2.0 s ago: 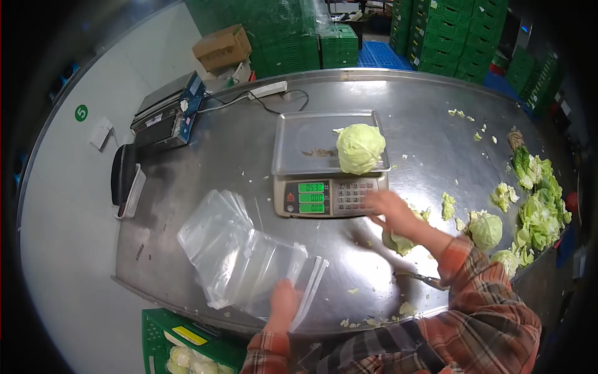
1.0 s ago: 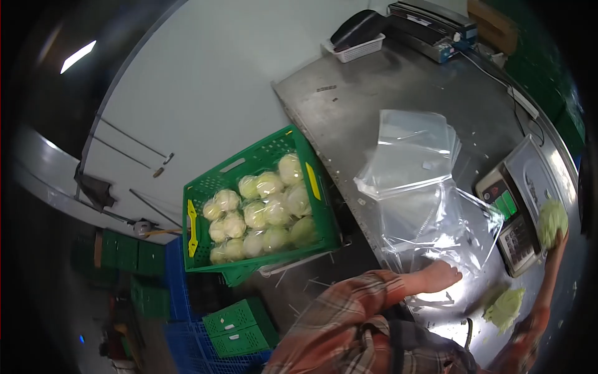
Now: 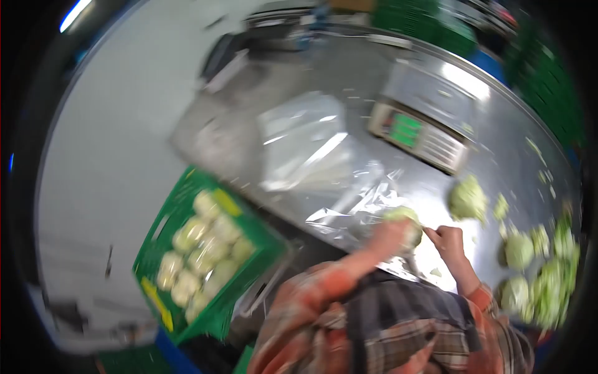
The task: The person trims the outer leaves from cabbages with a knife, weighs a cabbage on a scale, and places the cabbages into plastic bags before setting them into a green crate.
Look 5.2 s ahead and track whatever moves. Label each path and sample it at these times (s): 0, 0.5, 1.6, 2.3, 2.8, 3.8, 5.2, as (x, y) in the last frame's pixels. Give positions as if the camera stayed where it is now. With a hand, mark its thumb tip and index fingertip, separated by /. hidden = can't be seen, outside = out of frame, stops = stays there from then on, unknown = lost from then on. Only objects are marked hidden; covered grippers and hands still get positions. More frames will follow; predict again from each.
pale green cabbage: (402, 227) (380, 216) (440, 213) (432, 215) (404, 237) (404, 237) (393, 246)
clear plastic bag: (363, 217) (389, 216) (444, 237) (437, 229) (394, 264) (391, 291) (401, 250)
left hand: (406, 229)/(407, 225) (355, 226)/(350, 219) (316, 197)/(316, 198) (426, 178)/(419, 186) (347, 278)/(348, 283) (342, 315)/(347, 319) (367, 239)/(365, 239)
right hand: (426, 232)/(437, 239) (416, 233)/(417, 236) (452, 281)/(443, 283) (473, 260)/(462, 261) (409, 319)/(404, 323) (346, 330)/(349, 325) (440, 247)/(427, 266)

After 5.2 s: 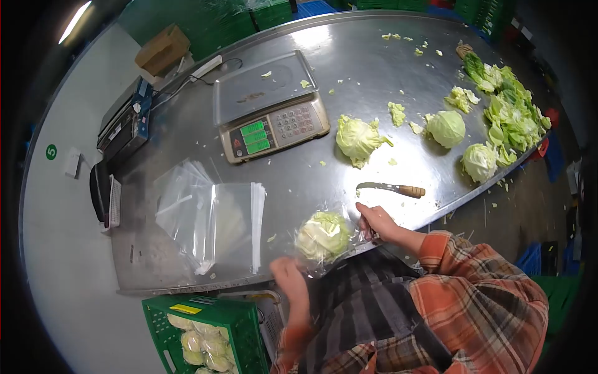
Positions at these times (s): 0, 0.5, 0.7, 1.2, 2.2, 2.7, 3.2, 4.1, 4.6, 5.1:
pale green cabbage: (323, 237) (326, 237) (324, 238) (332, 239) (276, 251) hidden hidden (214, 351) stops
pale green cabbage: (447, 129) (447, 129) (447, 129) (447, 129) (447, 129) (447, 129) (447, 129) (342, 223) (297, 237) (283, 223)
clear plastic bag: (324, 240) (329, 241) (327, 243) (335, 246) (284, 246) hidden hidden (214, 352) stops
clear plastic bag: hidden hidden hidden hidden hidden (235, 226) (235, 226) (274, 213) (261, 221) (267, 225)
left hand: (287, 258)/(287, 257) (280, 242)/(290, 250) (275, 248)/(288, 253) (302, 254)/(302, 260) (270, 276)/(250, 259) (220, 317)/(211, 318) (235, 260)/(229, 254) (290, 219)/(293, 215) (292, 237)/(293, 229) (225, 185)/(224, 179)
right hand: (358, 205)/(363, 229) (359, 192)/(358, 196) (354, 186)/(354, 191) (330, 208)/(340, 209) (274, 229)/(277, 244) (273, 261)/(270, 243) (364, 155)/(363, 115) (353, 189)/(340, 190) (314, 236)/(317, 240) (291, 199)/(294, 196)

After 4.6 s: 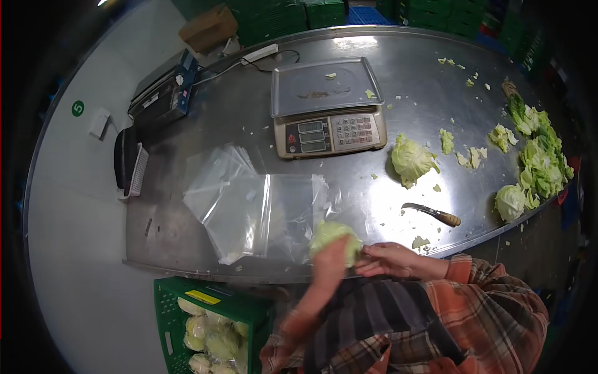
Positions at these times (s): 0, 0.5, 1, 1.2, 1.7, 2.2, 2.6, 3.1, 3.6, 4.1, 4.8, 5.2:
pale green cabbage: (335, 243) (324, 227) (340, 218) (340, 218) (340, 218) (340, 218) (340, 218) (340, 218) (340, 218) (339, 244) (322, 249) (326, 252)
clear plastic bag: (313, 224) (334, 234) (359, 240) (361, 246) (363, 286) (366, 283) (366, 284) (364, 279) (362, 276) (352, 252) (328, 251) (326, 260)
left hand: (347, 247)/(348, 239) (306, 187)/(304, 181) (342, 270)/(325, 254) (337, 289)/(336, 289) (340, 330)/(346, 330) (341, 329)/(348, 330) (340, 328)/(347, 329) (327, 331)/(327, 325) (338, 300)/(341, 290) (310, 264)/(317, 265) (302, 272)/(311, 274) (288, 276)/(286, 273)
right hand: (366, 249)/(364, 252) (368, 214)/(369, 210) (409, 287)/(411, 283) (413, 290)/(416, 285) (419, 314)/(423, 311) (368, 344)/(367, 339) (360, 347)/(363, 343) (479, 316)/(480, 312) (400, 285)/(395, 280) (392, 220)/(392, 249) (375, 288)/(366, 281) (341, 251)/(329, 237)

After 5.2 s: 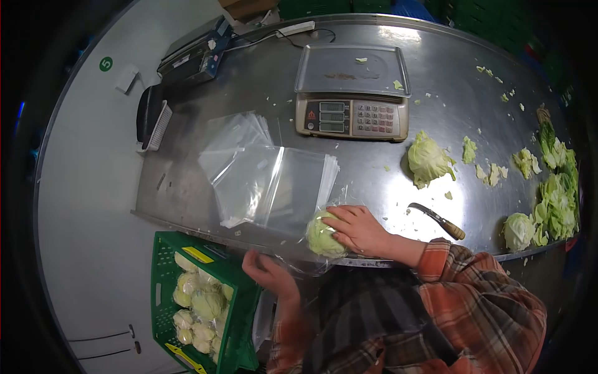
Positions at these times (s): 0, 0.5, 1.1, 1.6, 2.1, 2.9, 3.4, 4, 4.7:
pale green cabbage: (326, 235) (341, 239) (302, 246) hidden hidden hidden hidden hidden hidden
pale green cabbage: (519, 231) (519, 231) (519, 231) (519, 231) (491, 235) (436, 239) (337, 215) (304, 201) (366, 219)
clear plastic bag: (320, 241) (345, 235) (247, 295) hidden hidden hidden hidden hidden hidden
clear plastic bag: (299, 189) (299, 189) (299, 189) (299, 189) (299, 189) (328, 209) (337, 213) (316, 216) (366, 233)
left hand: (278, 249)/(277, 245) (330, 234)/(329, 217) (274, 293)/(250, 263) (196, 293)/(191, 286) unknown
right hand: (335, 236)/(326, 219) (347, 228)/(334, 214) (282, 231)/(278, 247) (244, 308)/(255, 309) unknown

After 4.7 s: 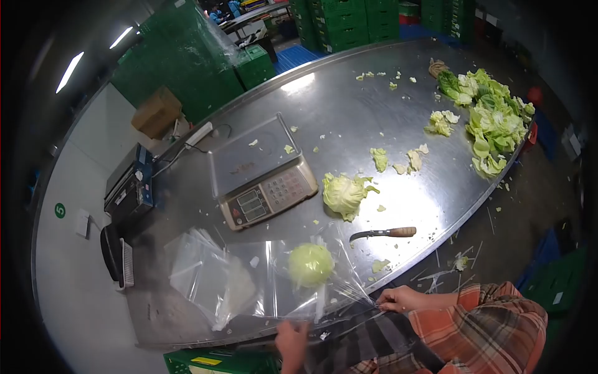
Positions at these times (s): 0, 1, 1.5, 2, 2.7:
pale green cabbage: (310, 265) (310, 265) (310, 265) (310, 265) (327, 286)
clear plastic bag: (322, 282) (348, 316) (344, 310) (344, 306) (327, 287)
left hand: (309, 324)/(299, 326) (335, 360)/(342, 359) (321, 363)/(313, 354) (324, 339)/(336, 329) (305, 302)/(306, 304)
right hand: (380, 306)/(381, 301) (351, 371)/(349, 366) (468, 339)/(467, 334) (387, 311)/(374, 310) (357, 266)/(365, 282)

